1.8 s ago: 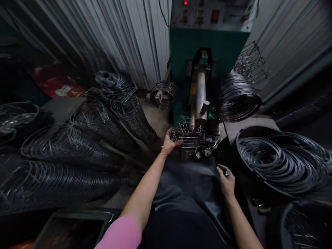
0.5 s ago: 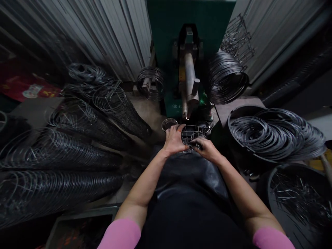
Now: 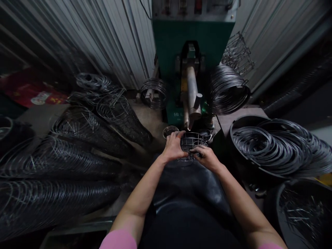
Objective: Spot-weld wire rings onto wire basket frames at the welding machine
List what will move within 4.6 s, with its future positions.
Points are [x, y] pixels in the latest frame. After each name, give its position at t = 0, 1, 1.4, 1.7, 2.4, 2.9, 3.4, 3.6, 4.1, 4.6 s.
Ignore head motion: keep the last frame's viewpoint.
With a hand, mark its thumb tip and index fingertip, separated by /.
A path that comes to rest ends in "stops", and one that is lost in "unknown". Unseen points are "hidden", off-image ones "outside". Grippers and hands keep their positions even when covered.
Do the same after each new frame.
round wire basket frame: [191, 144] [188, 136] [188, 133] [188, 133] [184, 136] [188, 150] [189, 154] [189, 152] [188, 144] [187, 141]
bunch of short wire pieces: [198, 154] [202, 138] [206, 155] [207, 159] [208, 168] [197, 152] hidden hidden hidden hidden
left hand: [187, 153]/[186, 133] [188, 138]/[182, 120] [187, 134]/[181, 117] [187, 133]/[181, 116] [177, 142]/[167, 127] [186, 161]/[183, 137] [187, 162]/[185, 138] [187, 160]/[184, 137] [185, 152]/[182, 130] [187, 144]/[182, 124]
right hand: [194, 153]/[189, 153] [195, 139]/[196, 132] [204, 154]/[204, 152] [205, 154]/[205, 152] [206, 167]/[204, 166] [195, 156]/[194, 150] [194, 162]/[189, 157] [193, 161]/[189, 156] [191, 150]/[186, 148] [192, 143]/[188, 141]

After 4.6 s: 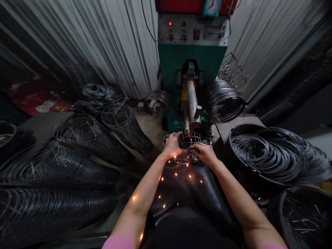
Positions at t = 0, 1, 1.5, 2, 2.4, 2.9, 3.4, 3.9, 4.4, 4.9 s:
round wire basket frame: [188, 147] [187, 140] [186, 146] [184, 153] [191, 156] [191, 152] [189, 147] [189, 147] [189, 141] [189, 143]
bunch of short wire pieces: hidden [214, 172] [216, 173] [204, 168] [195, 162] hidden hidden hidden [208, 154] [209, 180]
left hand: [187, 151]/[182, 131] [186, 140]/[177, 125] unknown
right hand: [192, 149]/[188, 148] [215, 167]/[214, 166] [215, 168]/[214, 166] [201, 170]/[198, 163] [194, 162]/[189, 159] [194, 161]/[187, 157] [193, 151]/[187, 148] [195, 150]/[187, 147] [202, 153]/[201, 149] [208, 174]/[204, 174]

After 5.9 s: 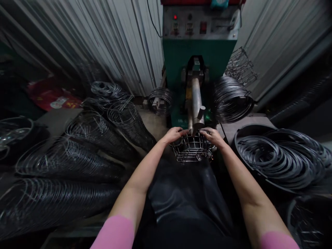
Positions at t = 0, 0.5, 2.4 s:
round wire basket frame: [191, 147] [192, 147] [156, 153]
left hand: [188, 131]/[184, 136] [174, 134]/[176, 131] [135, 192]/[136, 188]
right hand: [201, 132]/[200, 133] [198, 127]/[200, 131] [165, 152]/[172, 153]

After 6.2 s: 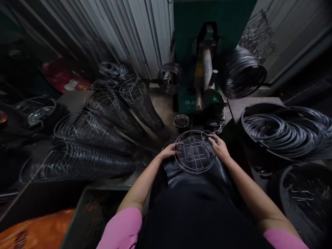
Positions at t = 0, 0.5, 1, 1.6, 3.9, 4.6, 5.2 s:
wire ring with two crossbars: hidden [166, 154] [166, 154] [166, 154] [166, 154] [173, 131] [196, 152]
plain wire ring: [195, 150] [194, 155] [194, 154] [194, 155] [193, 158] hidden hidden
left hand: [181, 154]/[183, 144] [177, 152]/[177, 146] [178, 152]/[179, 145] [185, 172]/[177, 145] unknown
right hand: [210, 138]/[208, 138] [209, 146]/[207, 147] [208, 147]/[206, 146] [208, 153]/[207, 148] [210, 154]/[208, 150] [214, 150]/[210, 147] [214, 147]/[211, 146]

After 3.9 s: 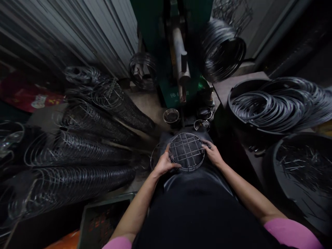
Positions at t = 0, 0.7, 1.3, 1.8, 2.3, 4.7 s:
round wire basket frame: [186, 151] [186, 152] [186, 151] [186, 151] [187, 152] [190, 143]
wire ring with two crossbars: [159, 156] [156, 131] [186, 147] [186, 149] [187, 150] [189, 143]
right hand: [202, 144]/[200, 141] [204, 141]/[201, 138] [203, 138]/[201, 137] [198, 136]/[194, 134] [199, 144]/[198, 137] [204, 141]/[199, 136]

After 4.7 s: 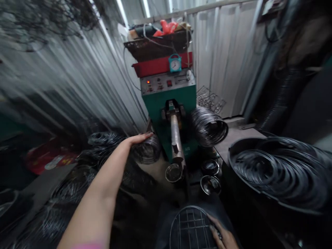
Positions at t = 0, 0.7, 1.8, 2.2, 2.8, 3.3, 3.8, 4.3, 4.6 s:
round wire basket frame: [193, 230] outside outside outside [194, 206] [191, 195] [189, 199] [184, 189] [182, 186]
wire ring with two crossbars: [193, 228] [199, 247] outside outside hidden hidden hidden hidden hidden
left hand: [152, 132]/[150, 132] [186, 241]/[189, 219] outside/[193, 235] outside/[185, 237] [189, 223]/[181, 195] [191, 211]/[187, 188] [189, 210]/[184, 187] [182, 200]/[177, 179] [180, 195]/[176, 175]
right hand: [211, 229]/[203, 216] outside/[204, 239] [241, 230]/[242, 224] unknown

